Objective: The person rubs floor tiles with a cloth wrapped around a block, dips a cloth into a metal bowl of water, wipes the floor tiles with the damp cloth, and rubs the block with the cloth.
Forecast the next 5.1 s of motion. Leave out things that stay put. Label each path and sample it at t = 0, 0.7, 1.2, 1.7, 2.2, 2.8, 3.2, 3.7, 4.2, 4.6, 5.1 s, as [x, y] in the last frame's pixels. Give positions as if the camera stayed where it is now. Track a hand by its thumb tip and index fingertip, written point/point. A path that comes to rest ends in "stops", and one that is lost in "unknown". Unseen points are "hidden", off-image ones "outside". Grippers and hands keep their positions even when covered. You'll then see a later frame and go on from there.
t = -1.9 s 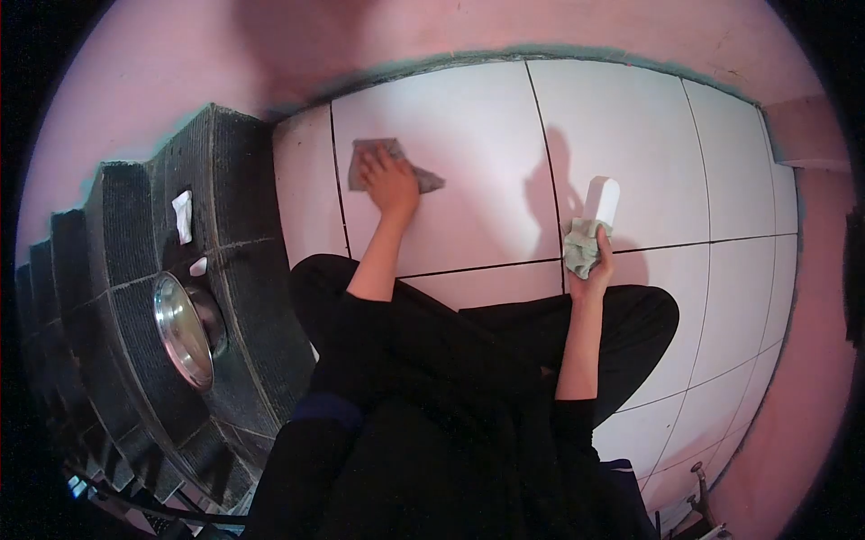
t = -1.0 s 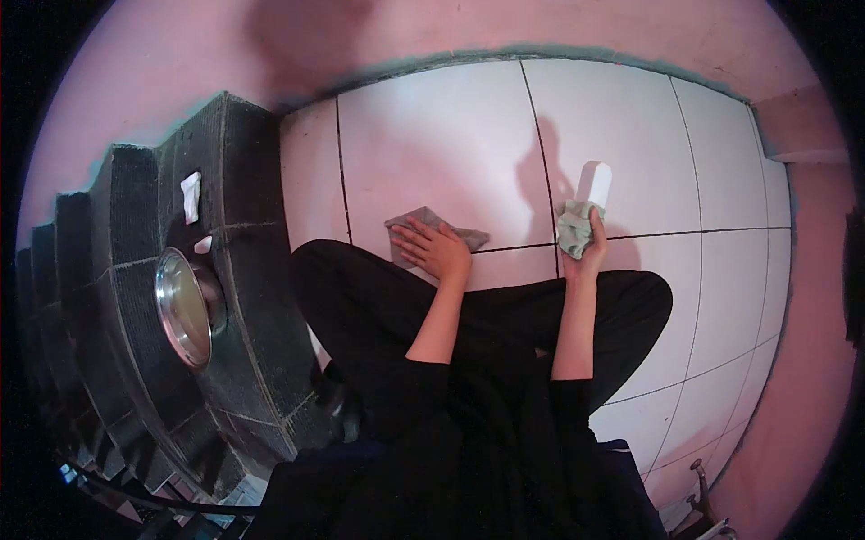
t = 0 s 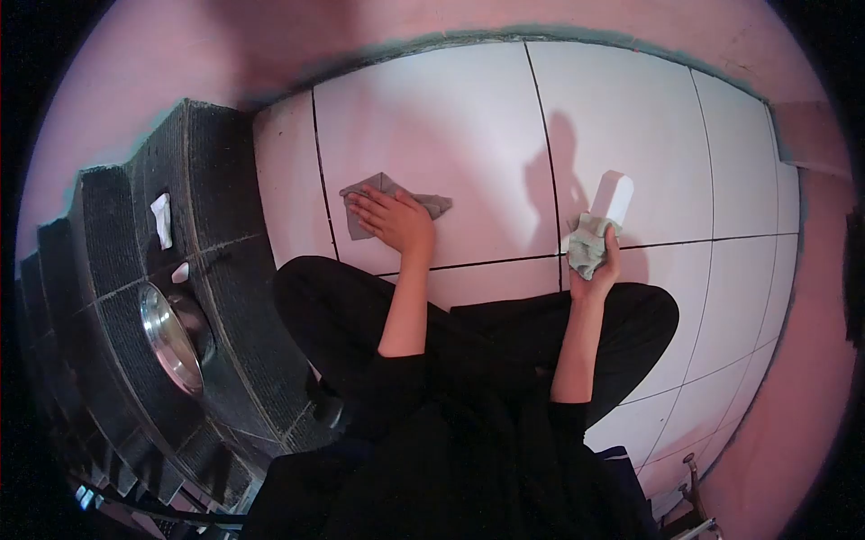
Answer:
grey-green wiping cloth: [384, 205] [505, 137] [517, 76] [526, 232] [486, 103] [345, 108] [504, 150] [424, 204] [380, 206] [421, 195] [414, 183]
white block wrapped in a green cloth: [597, 225] [599, 227] [596, 224] [597, 228] [594, 227] [594, 226] [594, 224] [579, 237] [160, 345] [165, 347] [148, 347]
left hand: [397, 189]/[363, 184] [533, 146]/[514, 113] [538, 85]/[528, 53] [548, 251]/[550, 214] [515, 114]/[501, 81] [364, 100]/[342, 84] [531, 164]/[520, 128] [453, 195]/[422, 168] [429, 166]/[407, 137] [458, 181]/[439, 154] [452, 195]/[434, 162]
right hand: [610, 228]/[595, 214] [614, 228]/[597, 216] [609, 225]/[595, 212] [610, 227]/[598, 214] [607, 225]/[594, 214] [606, 225]/[592, 214] [607, 226]/[593, 213] [601, 233]/[570, 227] [169, 374]/[155, 319] [167, 347]/[152, 332] [137, 354]/[148, 330]

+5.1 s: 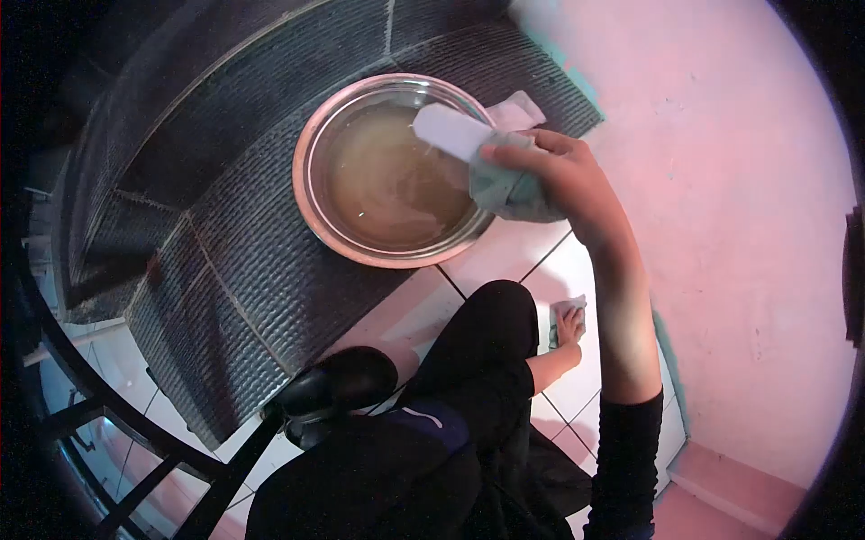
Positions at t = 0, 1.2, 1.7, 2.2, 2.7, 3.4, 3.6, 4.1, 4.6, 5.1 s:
grey-green wiping cloth: [565, 320] [557, 326] [555, 323] [567, 313] [578, 303] [568, 292] stops
white block wrapped in a green cloth: [484, 158] [583, 413] [580, 410] [579, 410] [580, 409] [580, 409] [577, 411] [582, 403] stops
left hand: [564, 344]/[573, 320] [556, 360]/[566, 320] [559, 362]/[565, 321] unknown
right hand: [500, 147]/[500, 152] [578, 418]/[588, 420] [572, 413]/[583, 416] [570, 414]/[583, 416] [569, 414]/[586, 415] [570, 413]/[588, 414] [565, 417]/[583, 418] [573, 408]/[588, 410] [576, 404]/[594, 402] [575, 405]/[593, 404]

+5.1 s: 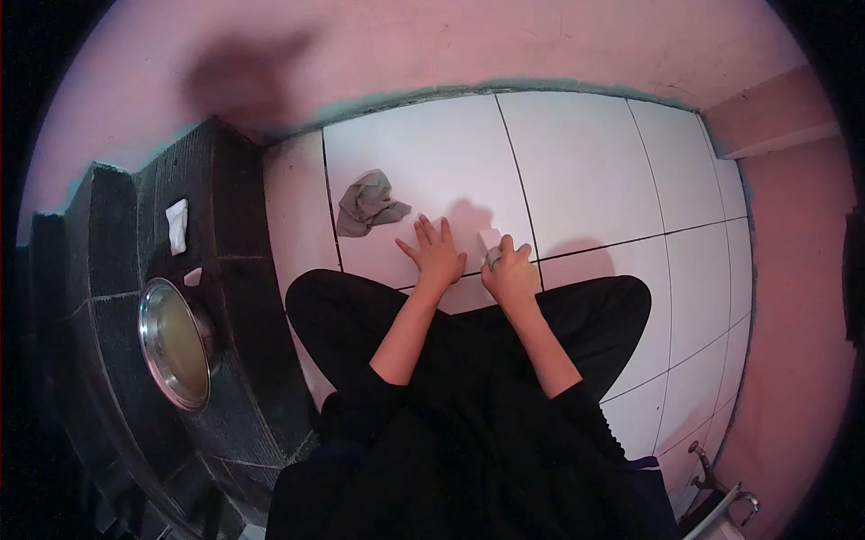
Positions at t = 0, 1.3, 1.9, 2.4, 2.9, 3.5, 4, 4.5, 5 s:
white block wrapped in a green cloth: [492, 248] [491, 246] [486, 211] [487, 233] [484, 195] [489, 228] [485, 201] [490, 242] [481, 163]
left hand: [461, 253]/[440, 216] [466, 253]/[448, 213] [465, 263]/[452, 223] [463, 258]/[457, 224] stops
right hand: [490, 264]/[506, 242] [488, 259]/[505, 238] [481, 217]/[499, 196] [482, 233]/[501, 224] [477, 198]/[495, 180] [486, 236]/[503, 223] [483, 202]/[498, 186] [487, 247]/[506, 236] [477, 164]/[495, 152]

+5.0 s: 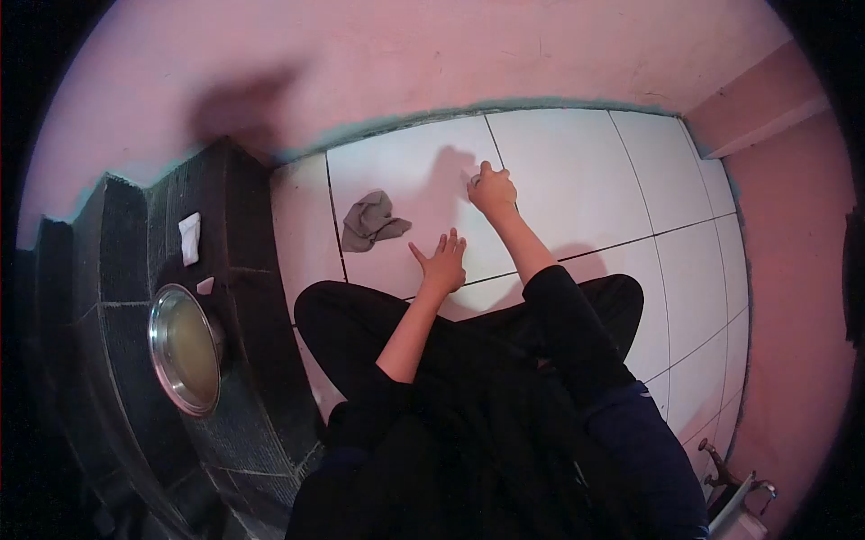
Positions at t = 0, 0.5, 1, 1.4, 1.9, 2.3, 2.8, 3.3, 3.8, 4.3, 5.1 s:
white block wrapped in a green cloth: [474, 178] [502, 263] [481, 196] [491, 242] [484, 241] [470, 184] [501, 268] [480, 224] [469, 166] [498, 252] [490, 191]
right hand: [470, 179]/[487, 167] [500, 273]/[514, 257] [479, 197]/[494, 182] [488, 246]/[504, 232] [482, 246]/[498, 228] [471, 183]/[484, 171] [498, 274]/[514, 261] [477, 228]/[495, 215] [467, 166]/[486, 155] [496, 257]/[513, 243] [488, 194]/[507, 183]

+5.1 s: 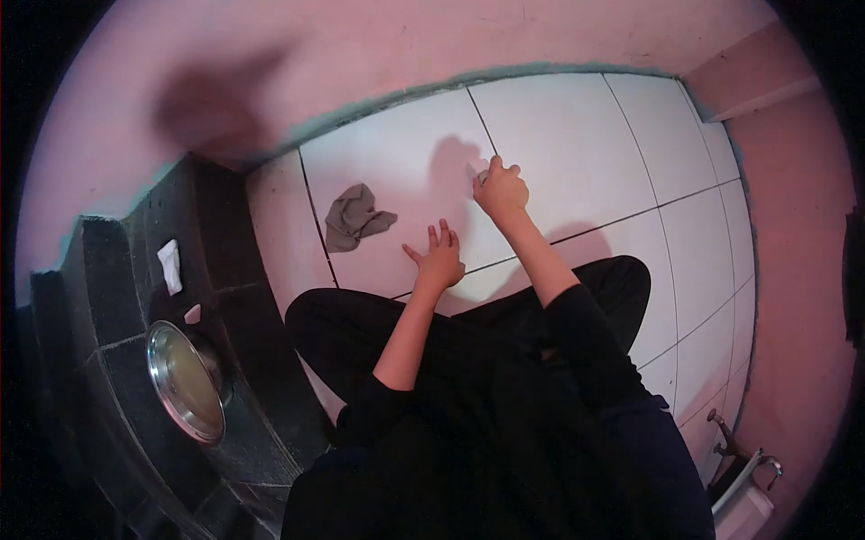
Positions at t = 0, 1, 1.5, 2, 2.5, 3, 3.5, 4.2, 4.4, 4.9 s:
white block wrapped in a green cloth: [478, 174] [503, 237] [494, 184] [512, 253] [498, 187] [511, 256] [524, 238] [528, 259] [528, 249] [482, 275]
right hand: [477, 178]/[497, 164] [500, 243]/[517, 232] [492, 185]/[510, 170] [509, 265]/[525, 250] [499, 186]/[515, 172] [509, 266]/[526, 250] [523, 246]/[539, 231] [525, 268]/[542, 255] [527, 256]/[543, 242] [487, 287]/[501, 267]

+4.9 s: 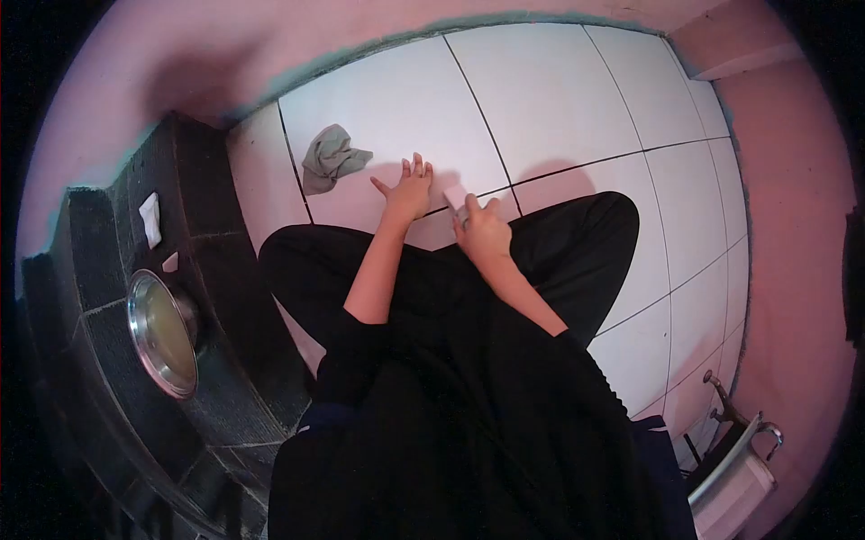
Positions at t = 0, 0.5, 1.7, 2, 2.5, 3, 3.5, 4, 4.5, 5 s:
white block wrapped in a green cloth: [458, 205] [436, 211] [420, 226] [505, 194] [479, 199] [431, 211] [415, 220] [453, 203] [493, 188] [479, 191]
left hand: [418, 192]/[428, 163] [385, 143]/[387, 118] [381, 141]/[382, 121] [375, 143]/[375, 123] [372, 144]/[371, 125] [377, 147]/[377, 128] stops
right hand: [465, 218]/[478, 196] [437, 226]/[448, 204] [424, 243]/[430, 221] [503, 201]/[518, 189] [481, 212]/[493, 195] [436, 228]/[446, 207] [416, 234]/[424, 211] [451, 213]/[465, 190] [490, 195]/[506, 178] [481, 199]/[494, 186]

